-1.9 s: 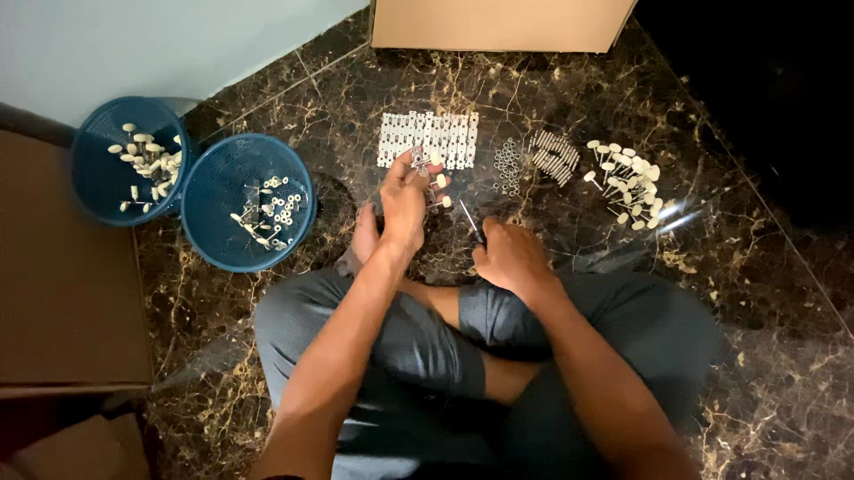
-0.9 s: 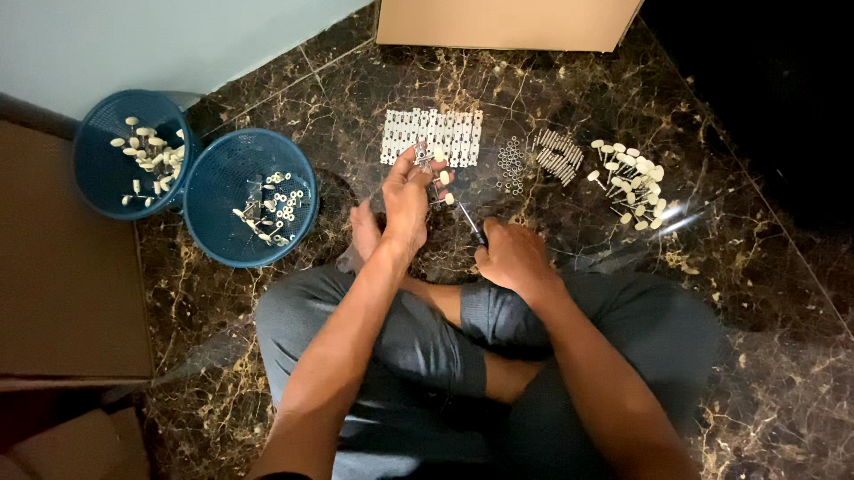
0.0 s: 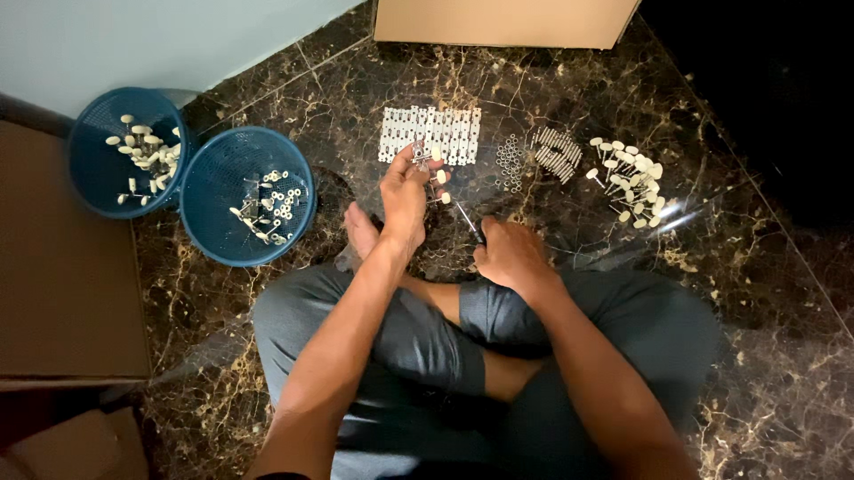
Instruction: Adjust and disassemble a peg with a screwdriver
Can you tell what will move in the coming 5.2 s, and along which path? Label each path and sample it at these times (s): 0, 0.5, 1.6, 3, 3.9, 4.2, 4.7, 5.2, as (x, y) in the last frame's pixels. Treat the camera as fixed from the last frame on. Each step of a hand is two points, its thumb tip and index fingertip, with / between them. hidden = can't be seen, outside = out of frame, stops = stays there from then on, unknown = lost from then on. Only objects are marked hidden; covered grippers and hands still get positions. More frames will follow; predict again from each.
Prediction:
black-handled screwdriver: (478, 235) (478, 235) (477, 237) (496, 197) (489, 204) stops
three-peg guitar tuner assembly: (430, 175) (430, 174) (432, 174) (440, 182) (455, 188) stops
left hand: (420, 174)/(423, 147) (422, 174)/(422, 148) (422, 171)/(422, 145) (433, 175)/(430, 158) (451, 190)/(462, 164) stops
right hand: (475, 248)/(487, 226) (478, 246)/(485, 226) (476, 250)/(485, 233) (485, 204)/(490, 203) (486, 203)/(490, 200) (489, 203)/(492, 203) (499, 202)/(488, 214) (490, 207)/(488, 207)

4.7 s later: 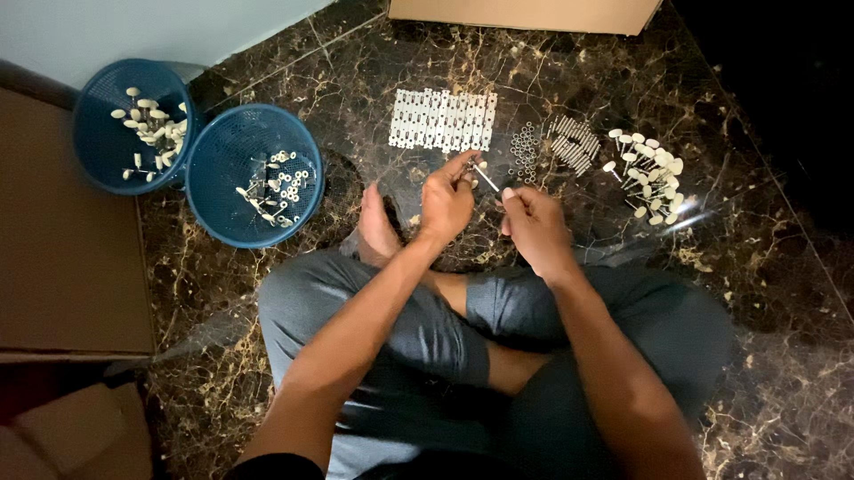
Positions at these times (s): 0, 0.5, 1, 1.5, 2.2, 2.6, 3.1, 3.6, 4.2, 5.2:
three-peg guitar tuner assembly: (470, 176) (472, 177) (472, 176) (472, 176) (474, 178) (474, 178) (473, 179) (476, 196) stops
left hand: (466, 176)/(479, 151) (467, 177)/(478, 154) (469, 176)/(482, 151) (469, 177)/(482, 150) (468, 177)/(480, 153) (470, 178)/(483, 154) (469, 180)/(482, 156) (479, 204)/(493, 185) (476, 200)/(489, 182) (471, 194)/(484, 178)
right hand: (512, 192)/(500, 203) (503, 195)/(501, 196) (504, 196)/(503, 193) (503, 195)/(503, 192) (502, 196)/(504, 192) (501, 197)/(504, 192) (501, 197)/(504, 184) (510, 207)/(508, 202) (510, 208)/(505, 204) (499, 205)/(504, 192)

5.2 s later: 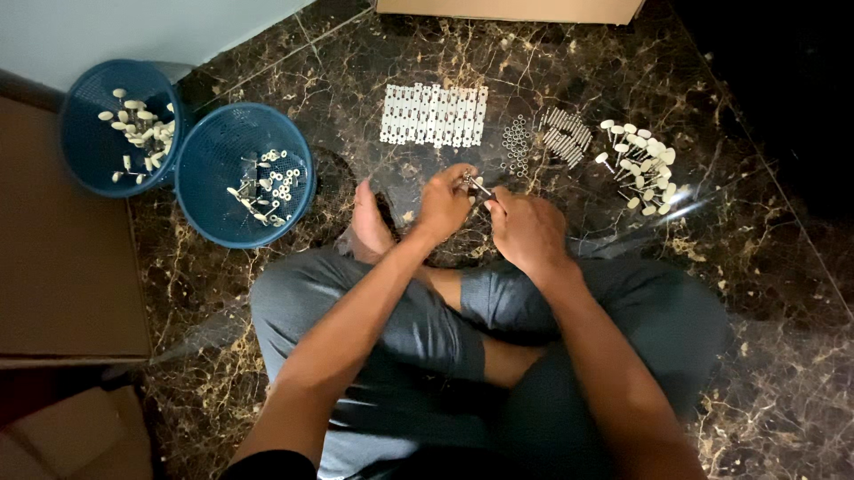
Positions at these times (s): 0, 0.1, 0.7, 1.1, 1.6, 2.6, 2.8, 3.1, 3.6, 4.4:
black-handled screwdriver: (496, 200) (497, 200) (492, 200) (486, 204) (469, 211) (484, 186) (484, 186) (485, 186) (485, 184) (505, 174)
three-peg guitar tuner assembly: (467, 187) (468, 187) (465, 187) (457, 193) (439, 197) (472, 171) (471, 170) (470, 170) (466, 168) (476, 174)
left hand: (464, 188)/(476, 172) (466, 187)/(478, 172) (461, 190)/(475, 176) (451, 193)/(460, 176) (431, 203)/(432, 185) (468, 165)/(485, 149) (462, 166)/(482, 150) (457, 168)/(479, 150) (459, 168)/(474, 143) (477, 168)/(485, 143)
right hand: (491, 198)/(497, 186) (490, 199)/(496, 186) (490, 205)/(495, 192) (482, 214)/(488, 198) (469, 219)/(478, 211) (487, 193)/(484, 175) (484, 190)/(482, 171) (482, 195)/(484, 172) (471, 191)/(490, 179) (502, 171)/(519, 179)

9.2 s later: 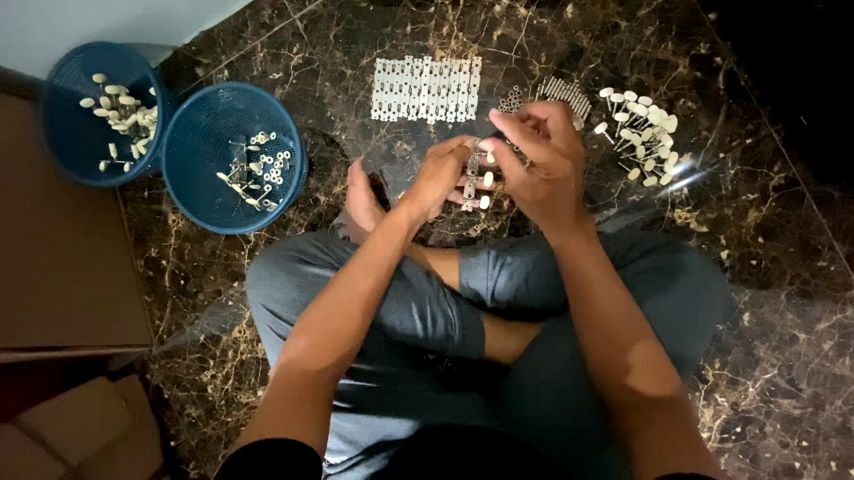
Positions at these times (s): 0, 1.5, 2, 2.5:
right hand: (487, 136)/(489, 111) (501, 129)/(491, 106) stops

